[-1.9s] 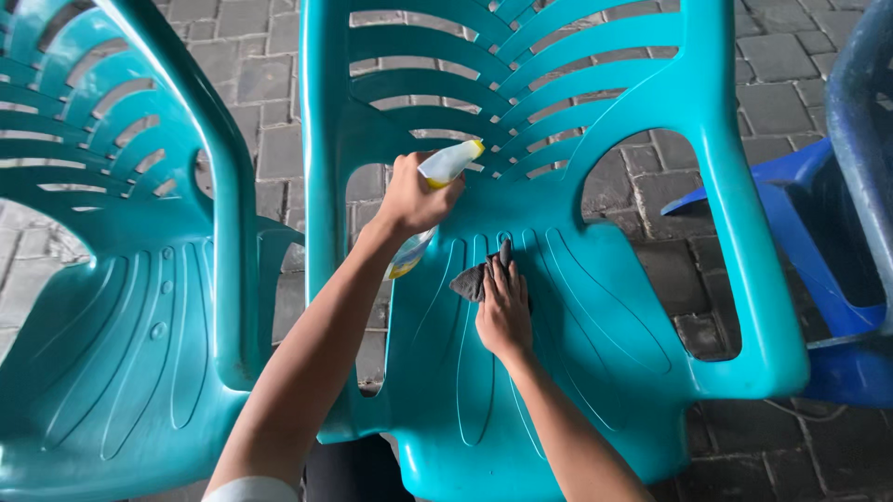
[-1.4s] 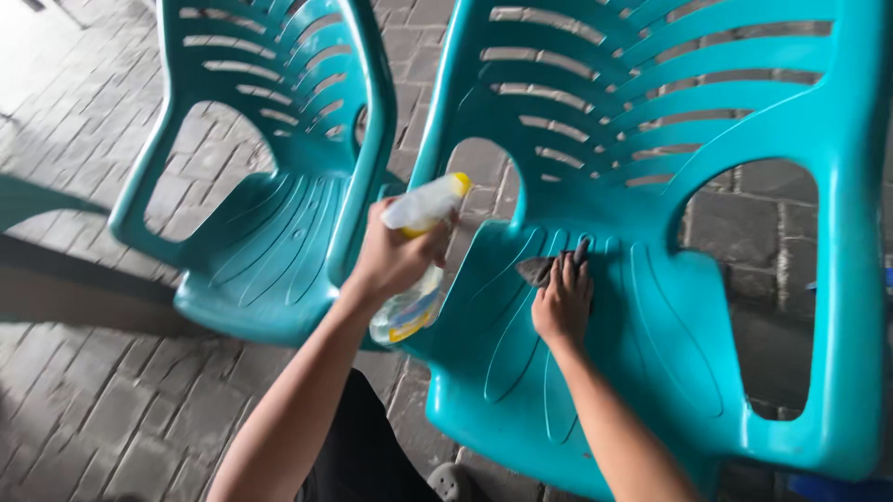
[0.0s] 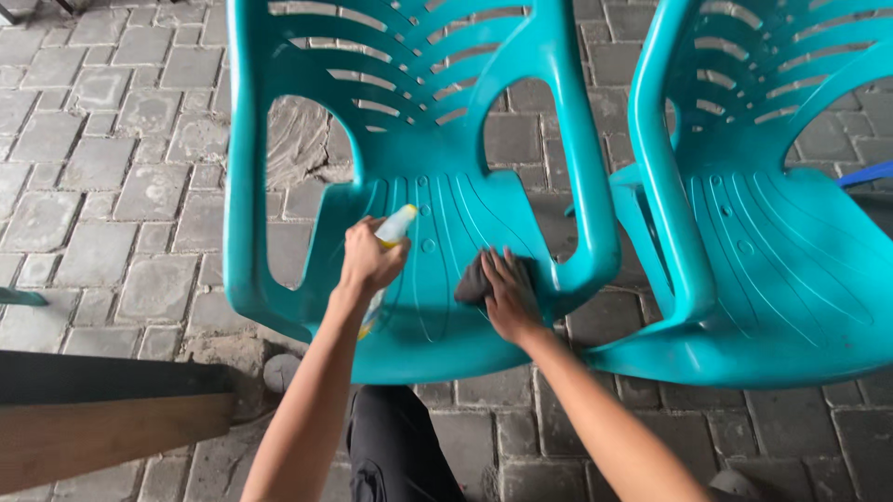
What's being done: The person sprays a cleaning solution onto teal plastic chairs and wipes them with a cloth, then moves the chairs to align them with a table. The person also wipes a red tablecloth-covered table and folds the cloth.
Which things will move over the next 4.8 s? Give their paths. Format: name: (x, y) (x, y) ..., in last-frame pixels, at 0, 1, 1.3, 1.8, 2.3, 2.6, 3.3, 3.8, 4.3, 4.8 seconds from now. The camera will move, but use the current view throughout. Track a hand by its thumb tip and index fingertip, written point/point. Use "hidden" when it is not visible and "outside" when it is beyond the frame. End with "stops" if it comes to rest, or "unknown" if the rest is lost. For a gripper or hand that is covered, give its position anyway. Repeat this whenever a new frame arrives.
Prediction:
spray bottle with yellow nozzle: (381, 265) (395, 260) (392, 247) (377, 247) (378, 245) (383, 243) (384, 248) (380, 246) (355, 260) (326, 212)
dark gray cloth: (488, 279) (500, 275) (496, 276) (485, 271) (487, 274) (491, 277) (495, 279) (505, 240) (414, 235) (411, 222)
left hand: (404, 239)/(394, 227) (426, 240)/(415, 233) (410, 229)/(398, 222) (398, 225)/(384, 216) (399, 219)/(385, 209) (401, 208)/(390, 207) (401, 213)/(389, 205) (399, 213)/(390, 206) (358, 212)/(363, 211) (319, 191)/(316, 182)
right hand: (487, 294)/(482, 252) (494, 294)/(496, 261) (489, 295)/(491, 262) (477, 294)/(479, 260) (479, 298)/(481, 265) (484, 297)/(486, 263) (494, 300)/(488, 265) (509, 237)/(507, 229) (393, 265)/(385, 233) (384, 241)/(383, 211)

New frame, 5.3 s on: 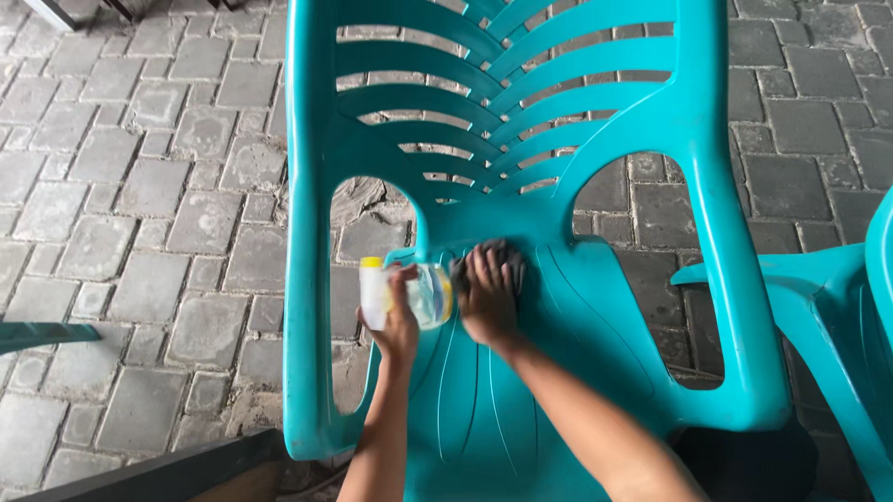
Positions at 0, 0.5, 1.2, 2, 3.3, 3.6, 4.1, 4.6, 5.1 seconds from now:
spray bottle with yellow nozzle: (406, 294) (407, 250) (392, 249) (390, 238) (430, 266) (437, 265) (440, 274) (433, 268) (428, 268)
dark gray cloth: (491, 271) (487, 314) (483, 304) (446, 328) (510, 286) (488, 302) (539, 241) (544, 225) (453, 291)
left hand: (395, 267)/(410, 264) (444, 219)/(440, 218) (425, 247)/(428, 232) (417, 231)/(425, 215) (458, 268)/(469, 252) (459, 270)/(465, 259) (459, 282)/(466, 267) (452, 275)/(460, 262) (445, 284)/(449, 265)
right hand: (460, 286)/(470, 253) (476, 352)/(465, 310) (466, 340)/(463, 299) (446, 363)/(429, 318) (513, 304)/(504, 266) (478, 324)/(482, 291) (522, 239)/(560, 220) (546, 236)/(533, 203) (454, 307)/(447, 280)

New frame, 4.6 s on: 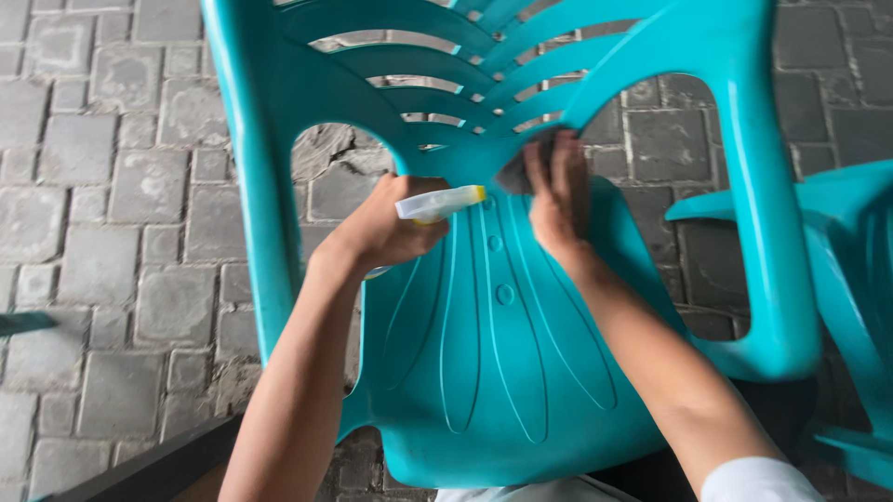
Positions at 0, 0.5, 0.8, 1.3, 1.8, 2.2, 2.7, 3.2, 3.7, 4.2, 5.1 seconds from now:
spray bottle with yellow nozzle: (419, 220) (412, 220) (422, 221) (423, 227) (428, 221) (444, 230) (400, 230) (404, 291) (425, 319) (396, 387) (389, 402)
dark gray cloth: (537, 160) (440, 241) (535, 240) (525, 285) (448, 389) (564, 306) (548, 337) (553, 377) (538, 283) (528, 241) (529, 238)
teal plastic armchair: (495, 198) (495, 198) (495, 198) (495, 198) (495, 198) (495, 198) (495, 198) (500, 206) (446, 176) (433, 174) (433, 174)
left hand: (441, 226)/(449, 211) (434, 237)/(436, 215) (438, 232)/(454, 206) (446, 236)/(464, 210) (450, 232)/(465, 208) (466, 242)/(476, 222) (430, 233)/(454, 210) (439, 277)/(422, 232) (462, 312)/(468, 288) (459, 361)/(442, 344) (425, 365)/(408, 352)
right hand: (539, 173)/(525, 135) (443, 258)/(433, 228) (532, 262)/(537, 220) (539, 303)/(522, 269) (452, 434)/(434, 386) (552, 333)/(561, 294) (537, 368)/(544, 322) (539, 406)/(546, 358) (536, 317)/(529, 277) (529, 257)/(529, 230) (516, 258)/(515, 228)

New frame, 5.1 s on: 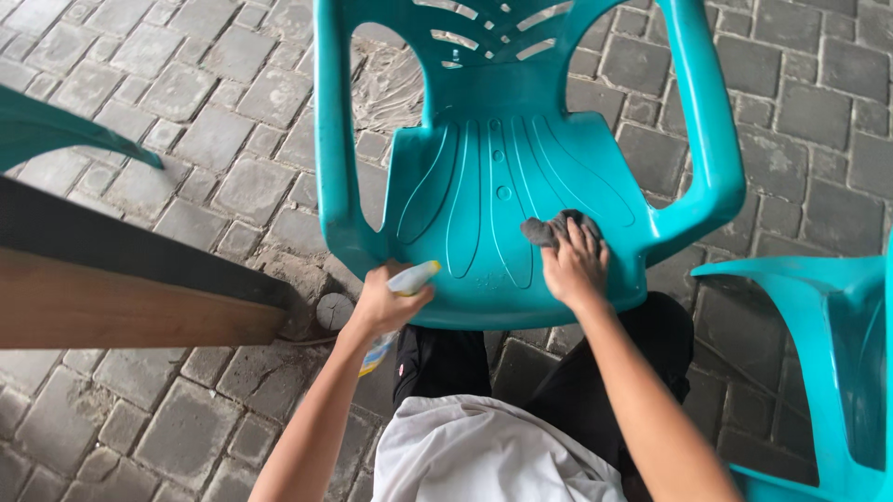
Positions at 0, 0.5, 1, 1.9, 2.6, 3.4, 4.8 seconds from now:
spray bottle with yellow nozzle: (391, 310) (398, 300) (436, 250) (478, 247) (489, 235) (280, 235) (278, 232)
dark gray cloth: (560, 231) (575, 264) (481, 303) (566, 260) (586, 242) (460, 169) (333, 99)
left hand: (432, 291)/(422, 279) (440, 271)/(429, 265) (468, 212)/(459, 214) (506, 234)/(509, 231) (522, 226)/(522, 222) (309, 212)/(292, 228) (285, 185)/(294, 207)
right hand: (543, 243)/(551, 222) (568, 291)/(567, 253) (483, 337)/(471, 301) (554, 286)/(565, 251) (583, 260)/(587, 235) (471, 151)/(455, 153) (329, 162)/(306, 133)

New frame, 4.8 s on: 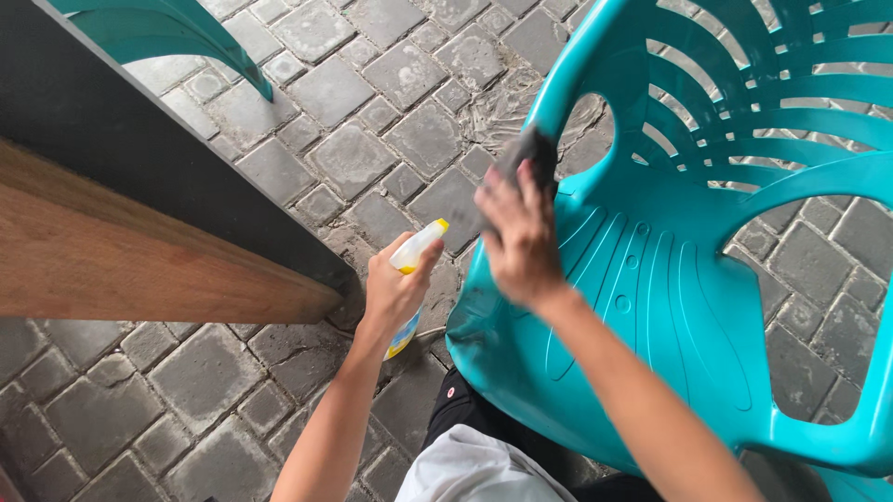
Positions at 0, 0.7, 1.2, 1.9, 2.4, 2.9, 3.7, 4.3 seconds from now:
spray bottle with yellow nozzle: (409, 283) (410, 296) (425, 300) (499, 343) (566, 373) (608, 406) outside outside
dark gray cloth: (523, 174) (526, 180) (490, 288) (668, 352) (694, 358) (676, 425) outside outside
teal plastic armchair: (656, 230) (656, 230) (656, 230) (656, 230) (649, 252) (657, 309) stops
left hand: (439, 243)/(430, 259) (442, 255)/(438, 266) (458, 259)/(448, 276) (545, 316)/(542, 320) (620, 353)/(606, 359) (668, 403)/(645, 403) outside outside
right hand: (487, 232)/(478, 195) (490, 241)/(481, 201) (503, 344)/(477, 325) (635, 367)/(639, 337) (704, 368)/(724, 354) (671, 444)/(696, 436) outside outside

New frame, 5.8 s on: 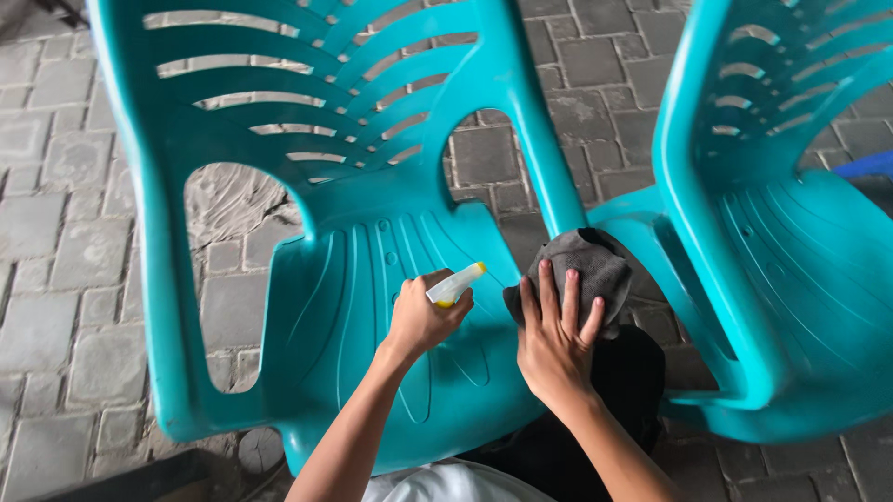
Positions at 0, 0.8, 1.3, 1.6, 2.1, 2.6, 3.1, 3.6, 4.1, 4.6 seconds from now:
spray bottle with yellow nozzle: (444, 300) (328, 312) (339, 313) (351, 314) (355, 317) (362, 305) (448, 365) outside hidden hidden
dark gray cloth: (575, 279) (449, 255) (486, 308) (467, 330) (460, 343) (447, 308) (556, 355) outside hidden outside
left hand: (471, 294)/(462, 286) (353, 282)/(349, 284) (358, 282)/(356, 282) (373, 289)/(364, 299) (375, 296)/(374, 299) (380, 278)/(372, 269) (496, 324)/(481, 323) outside unknown
right hand: (530, 327)/(529, 284) (419, 288)/(418, 260) (474, 348)/(469, 315) (447, 371)/(449, 340) (442, 388)/(440, 353) (468, 281)/(441, 293) (554, 360)/(527, 357) outside unknown

